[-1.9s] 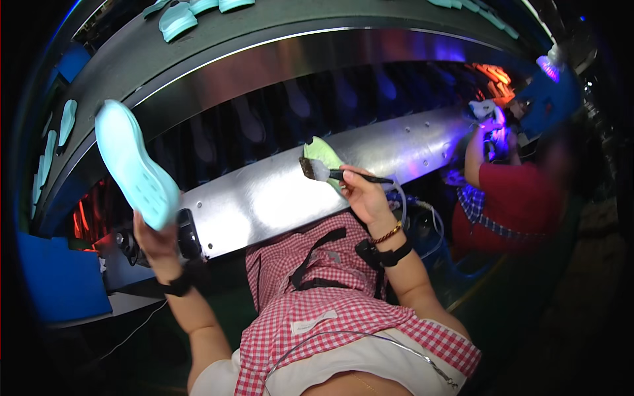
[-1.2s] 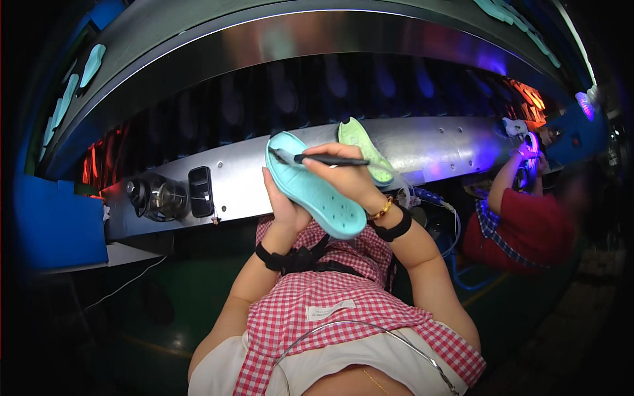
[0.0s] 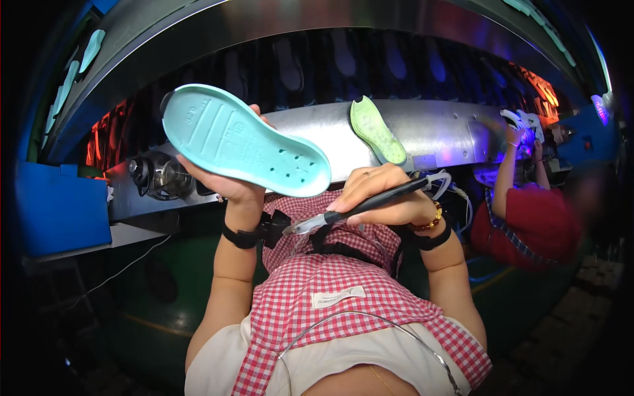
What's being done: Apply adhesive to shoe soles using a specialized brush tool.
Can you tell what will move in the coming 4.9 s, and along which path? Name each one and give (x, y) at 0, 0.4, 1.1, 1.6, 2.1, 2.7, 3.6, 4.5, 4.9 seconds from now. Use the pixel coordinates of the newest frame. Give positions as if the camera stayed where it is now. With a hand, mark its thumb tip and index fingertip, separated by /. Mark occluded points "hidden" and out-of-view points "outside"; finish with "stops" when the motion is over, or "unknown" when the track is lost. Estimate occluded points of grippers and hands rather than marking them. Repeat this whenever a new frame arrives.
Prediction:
black-handled glue brush: (355, 207) (352, 174) (373, 212) (380, 212) (373, 198) (363, 197) (333, 189) (346, 161) (338, 180)
light blue shoe sole: (243, 142) (245, 136) (336, 144) (318, 167) (262, 163) (272, 159) (251, 136) (267, 98) (274, 93)
left hand: (182, 156)/(225, 100) (177, 148)/(231, 95) (284, 148)/(316, 147) (263, 155)/(296, 161) (218, 145)/(272, 127) (208, 149)/(268, 113) (183, 134)/(247, 90) (230, 131)/(267, 102) (231, 132)/(277, 100)
right hand: (351, 210)/(339, 194) (353, 182)/(346, 167) (366, 224)/(351, 212) (379, 219)/(368, 210) (367, 212)/(361, 196) (345, 207)/(338, 191) (318, 219)/(307, 207) (352, 164)/(343, 154) (335, 186)/(326, 171)

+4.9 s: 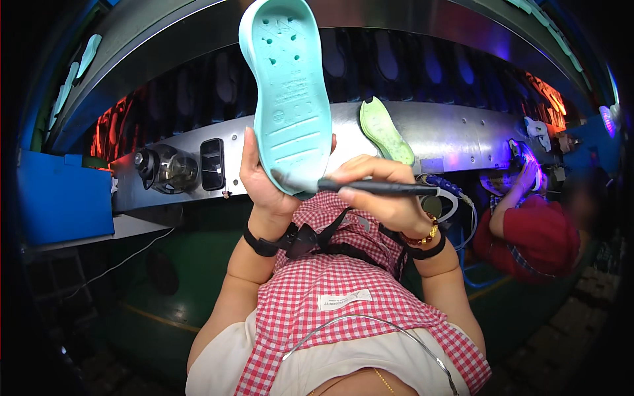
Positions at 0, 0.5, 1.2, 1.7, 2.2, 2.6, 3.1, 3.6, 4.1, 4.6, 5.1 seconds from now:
black-handled glue brush: (352, 186) (361, 210) (388, 201) (390, 192) (350, 210) (349, 213) (347, 214) (351, 174) (345, 174) (399, 127) (405, 127)
light blue shoe sole: (289, 94) (302, 91) (338, 163) (314, 154) (313, 147) (316, 152) (320, 159) (308, 161) (296, 161) (105, 36) (99, 44)
left hand: (244, 131)/(292, 101) (250, 115)/(300, 100) (301, 151)/(321, 154) (275, 155)/(299, 155) (279, 146)/(327, 139) (288, 152)/(332, 145) (291, 159)/(329, 157) (281, 160)/(315, 156) (271, 161)/(300, 155) (87, 78)/(117, 41) outside
right hand: (348, 191)/(340, 176) (354, 220)/(346, 206) (386, 206)/(368, 206) (391, 206)/(378, 193) (348, 213)/(344, 203) (348, 214)/(346, 208) (350, 212)/(348, 208) (347, 171)/(348, 165) (346, 166)/(345, 165) (410, 137)/(404, 121) (399, 140)/(410, 121)

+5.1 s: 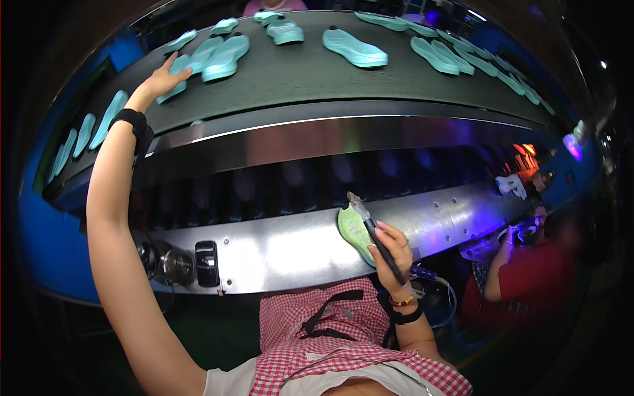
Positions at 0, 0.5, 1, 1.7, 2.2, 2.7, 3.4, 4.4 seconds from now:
black-handled glue brush: (374, 236) (394, 234) (412, 243) (404, 244) (396, 244) (369, 249) (320, 245) (346, 285)
light blue shoe sole: (175, 78) (175, 78) (175, 78) (175, 78) (180, 115) (248, 254) (312, 273) (271, 263)
light blue shoe sole: (203, 54) (203, 54) (232, 30) (315, 39) (315, 39) hidden hidden hidden
light blue shoe sole: (226, 56) (230, 50) (254, 39) (353, 48) (353, 48) hidden hidden hidden
left hand: (192, 70)/(178, 58) (229, 71)/(217, 57) (247, 59)/(232, 50) (268, 55)/(259, 38) (153, 137)/(150, 130) (219, 255)/(256, 241) (273, 258)/(314, 245) (227, 263)/(277, 234)
right hand: (371, 247)/(377, 231) (390, 243)/(398, 230) (405, 243)/(413, 232) (397, 245)/(402, 233) (392, 248)/(396, 236) (368, 253)/(366, 241) (312, 251)/(310, 240) (336, 307)/(326, 297)

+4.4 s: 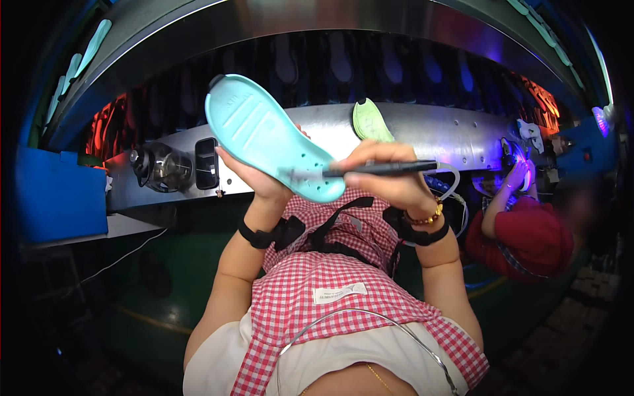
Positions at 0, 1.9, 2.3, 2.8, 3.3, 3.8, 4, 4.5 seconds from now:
black-handled glue brush: (359, 170) (372, 201) (353, 171) (354, 202) (352, 212) (350, 179) (343, 192) (347, 186)
light blue shoe sole: (269, 139) (305, 163) (288, 161) (278, 164) (255, 151) (257, 120) (280, 109) (284, 97)
left hand: (219, 147)/(280, 111) (253, 151)/(290, 150) (240, 134)/(298, 118) (221, 151)/(279, 123) (184, 156)/(257, 110) (201, 125)/(261, 99) (232, 143)/(286, 115) (232, 136)/(269, 110)
right hand: (345, 197)/(333, 183) (376, 211)/(365, 199) (348, 182)/(344, 163) (346, 214)/(335, 198) (347, 225)/(335, 212) (359, 183)/(350, 169) (341, 198)/(334, 186) (341, 197)/(329, 182)

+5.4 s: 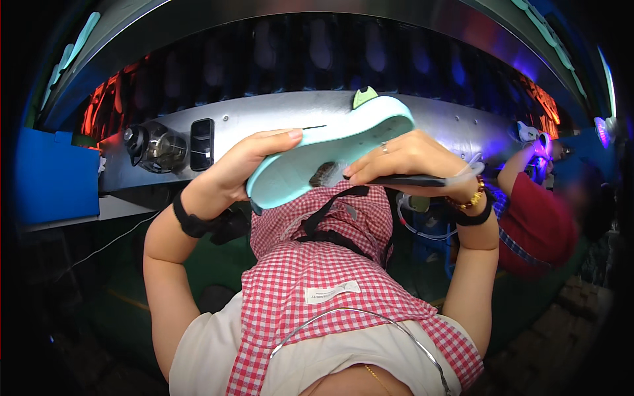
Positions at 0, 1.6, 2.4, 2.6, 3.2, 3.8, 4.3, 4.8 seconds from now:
black-handled glue brush: (381, 179) (387, 138) (391, 121) (386, 123) (323, 119) (349, 158) (349, 168) (356, 157)
light blue shoe sole: (327, 151) (95, 21) stops
light blue shoe sole: hidden outside outside (251, 124) (313, 140) (310, 140) (266, 116) (252, 95)
left hand: (299, 135)/(322, 141) outside (192, 31)/(196, 13) (218, 110)/(277, 99) (271, 124)/(312, 114) (262, 123)/(316, 108) (211, 129)/(275, 90) (194, 130)/(259, 81)
right hand: (379, 190)/(366, 182) (393, 146)/(391, 132) (402, 128)/(399, 116) (396, 129)/(391, 114) (316, 122)/(314, 110) (337, 160)/(330, 146) (350, 179)/(339, 163) (361, 162)/(351, 146)

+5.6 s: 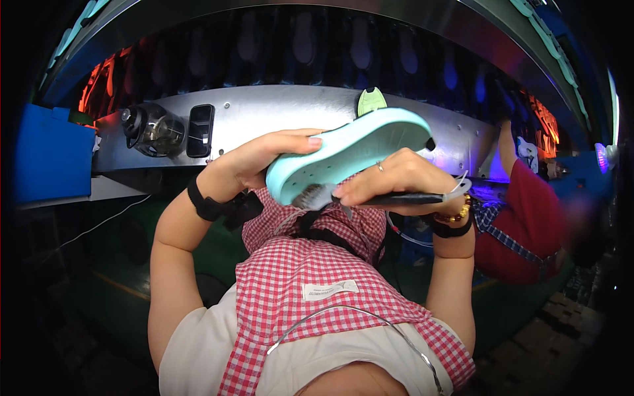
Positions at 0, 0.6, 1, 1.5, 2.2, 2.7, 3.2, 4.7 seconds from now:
black-handled glue brush: (369, 199) (387, 191) (359, 141) (344, 169) (352, 159) (353, 164) (363, 195) (401, 126)
light blue shoe sole: (347, 153) (308, 136) (301, 138) (284, 129) (283, 80) (288, 70) (301, 69) (335, 128)
left hand: (316, 135)/(335, 139) (232, 119)/(270, 117) (243, 105)/(303, 90) (222, 109)/(285, 82) (224, 113)/(283, 79) (229, 96)/(280, 71) (240, 73)/(296, 62) (298, 128)/(325, 131)
right hand: (371, 211)/(357, 201) (385, 204)/(378, 188) (347, 152)/(343, 134) (336, 180)/(328, 162) (360, 168)/(350, 150) (350, 176)/(342, 155) (360, 203)/(353, 187) (392, 128)/(389, 115)

